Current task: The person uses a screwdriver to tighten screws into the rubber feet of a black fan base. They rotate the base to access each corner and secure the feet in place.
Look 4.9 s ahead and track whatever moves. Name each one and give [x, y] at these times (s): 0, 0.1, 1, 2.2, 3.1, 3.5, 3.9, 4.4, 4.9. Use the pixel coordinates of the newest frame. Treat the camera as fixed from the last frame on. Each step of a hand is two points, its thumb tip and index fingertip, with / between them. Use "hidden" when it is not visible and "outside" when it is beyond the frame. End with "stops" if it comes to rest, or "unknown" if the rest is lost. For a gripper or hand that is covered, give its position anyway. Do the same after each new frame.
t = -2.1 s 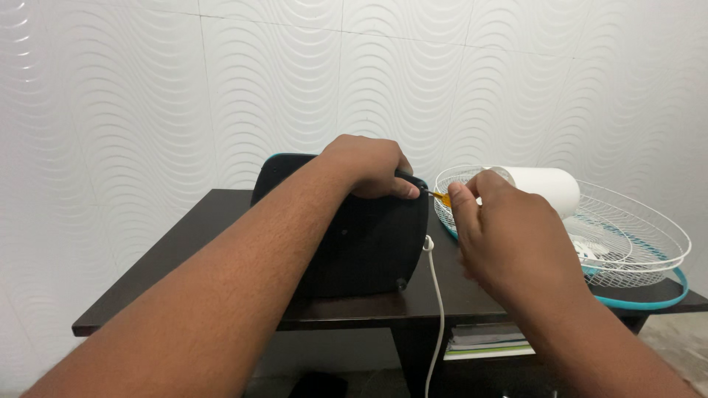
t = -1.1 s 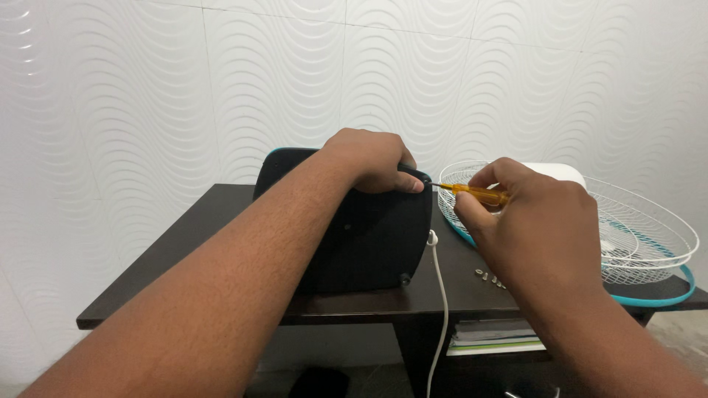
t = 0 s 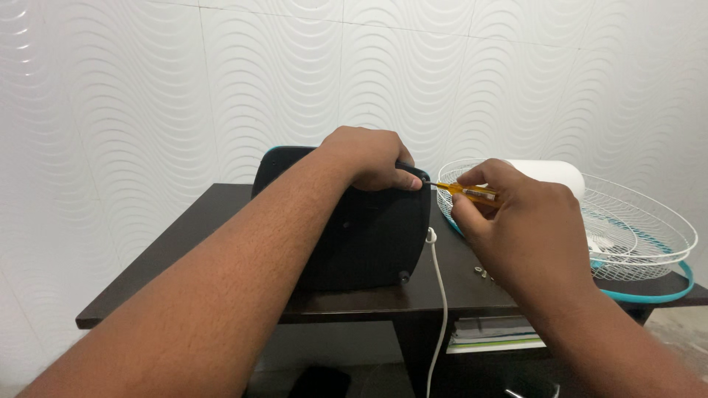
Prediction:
right hand: [456, 201]/[468, 185] [457, 201]/[467, 185] [458, 201]/[464, 185] [453, 191]/[469, 184] [453, 181]/[477, 195] [449, 199]/[469, 191] [452, 207]/[464, 177] [447, 192]/[474, 200] [447, 199]/[471, 202]

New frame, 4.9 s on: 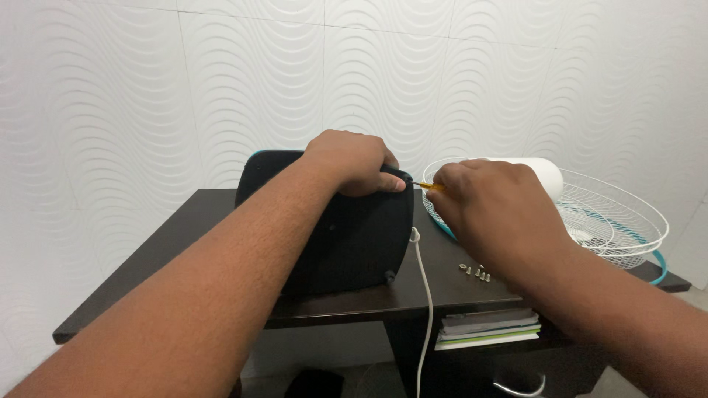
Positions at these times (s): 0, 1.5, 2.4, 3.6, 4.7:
yellow-handled screwdriver: [436, 188] [427, 193] [424, 181] stops
left hand: [400, 192]/[387, 177] [398, 191]/[386, 175] [390, 213]/[384, 170] stops
right hand: [427, 200]/[451, 202] [428, 208]/[445, 204] [426, 182]/[433, 192] [421, 181]/[420, 199] [423, 180]/[424, 186]

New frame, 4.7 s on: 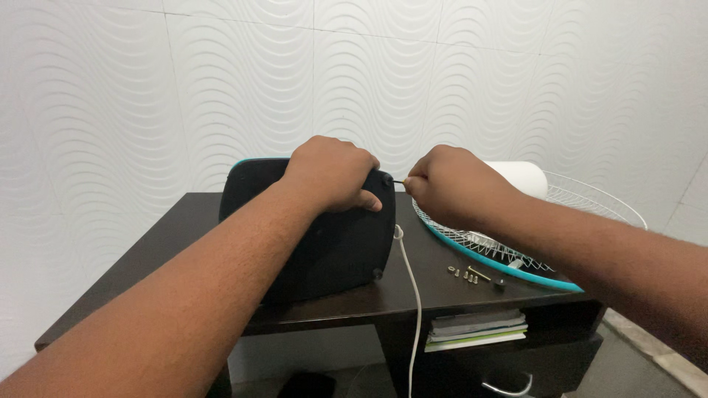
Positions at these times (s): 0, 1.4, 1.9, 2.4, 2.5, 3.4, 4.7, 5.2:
black fan base with teal trim: [317, 230] [317, 229] [315, 228] [316, 230] [315, 230] [315, 230] [312, 229] [338, 229]
yellow-handled screwdriver: [407, 184] [404, 188] [402, 184] [403, 184] [403, 184] [432, 206] [535, 283] [513, 279]
left hand: [376, 215]/[367, 173] [374, 214]/[364, 177] [373, 213]/[364, 172] [374, 212]/[365, 169] [374, 213]/[365, 168] [377, 213]/[367, 170] [259, 219]/[245, 224] [295, 237]/[280, 264]
right hand: [409, 185]/[411, 190] [405, 195]/[422, 200] [403, 188]/[405, 196] [408, 188]/[403, 200] [405, 190]/[401, 197] [445, 201]/[420, 220] [517, 286]/[523, 271] [503, 291]/[507, 285]

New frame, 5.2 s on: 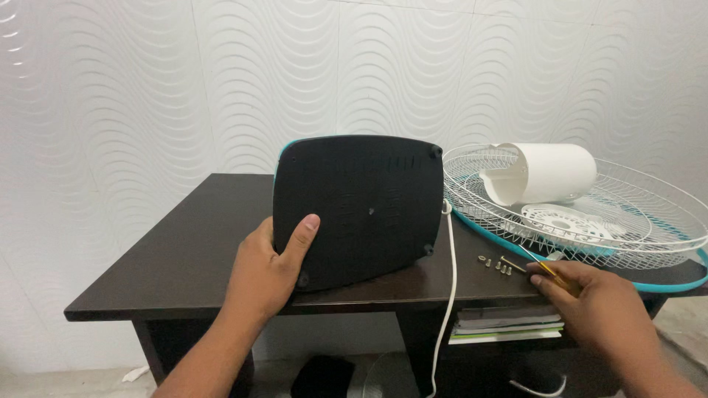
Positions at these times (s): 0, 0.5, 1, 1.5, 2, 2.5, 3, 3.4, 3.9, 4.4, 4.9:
black fan base with teal trim: [361, 211] [361, 214] [361, 209] [347, 204] [352, 188] [370, 188] [387, 191] stops
yellow-handled screwdriver: [550, 272] [555, 260] [385, 162] [327, 163] [316, 185] [341, 243] [368, 240] [363, 239] [355, 240] [356, 229] [359, 228]
black rubber foot with screw: [532, 274] [524, 259] [362, 182] [292, 177] [295, 197] [321, 255] [334, 252] [327, 251] [325, 254] [325, 250] [327, 246]
left hand: [315, 218]/[299, 246] [295, 206]/[277, 202] [304, 163]/[296, 122] [293, 189]/[268, 138] [293, 237]/[261, 225] [293, 232]/[301, 236] [317, 238]/[321, 240] [319, 239]/[322, 238] [319, 239]/[323, 241] [315, 245]/[320, 241] [320, 228]/[335, 228]
right hand: [538, 285]/[543, 279] [544, 258]/[528, 263] [370, 181]/[358, 180] [305, 178]/[297, 174] [307, 200]/[301, 199] [330, 260]/[326, 258] [346, 253]/[335, 251] [341, 252]/[332, 250] [336, 253]/[337, 253] [336, 251]/[349, 255] [336, 243]/[345, 250]

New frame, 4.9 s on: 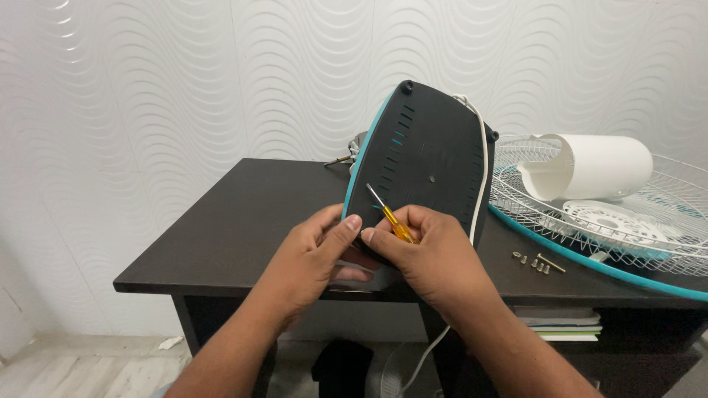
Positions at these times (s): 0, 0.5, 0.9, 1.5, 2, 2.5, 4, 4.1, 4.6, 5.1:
yellow-handled screwdriver: [393, 219] [404, 251] [413, 249] [412, 247] [410, 243] [408, 239] [398, 232] stops
left hand: [354, 217]/[367, 218] [349, 216]/[376, 236] [345, 215]/[373, 248] [345, 216]/[370, 250] [345, 216]/[370, 250] [346, 217]/[370, 251] [341, 216]/[368, 246] stops
right hand: [369, 232]/[377, 240] [409, 265]/[405, 242] [412, 260]/[413, 243] [415, 267]/[407, 240] [405, 259]/[405, 237] [405, 259]/[405, 240] [383, 243]/[402, 222] [405, 242]/[423, 241] [409, 237]/[434, 244] [409, 236]/[433, 250]

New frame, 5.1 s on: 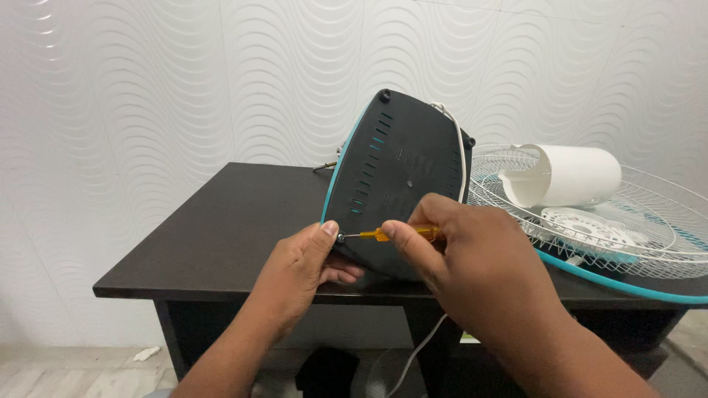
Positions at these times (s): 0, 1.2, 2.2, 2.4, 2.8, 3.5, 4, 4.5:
yellow-handled screwdriver: [391, 233] [386, 227] [386, 229] [385, 230] [383, 234] [379, 232] [358, 232] [362, 236]
left hand: [330, 219]/[354, 251] [330, 218]/[356, 246] [329, 219]/[357, 245] [329, 218]/[356, 246] [353, 194]/[357, 245] [338, 200]/[364, 244] [340, 205]/[364, 248] [344, 206]/[368, 246]
right hand: [399, 239]/[422, 252] [394, 232]/[406, 238] [378, 235]/[402, 234] [375, 225]/[408, 245] [391, 252]/[399, 235] [385, 254]/[389, 225] [366, 239]/[395, 238] [368, 249]/[380, 234]

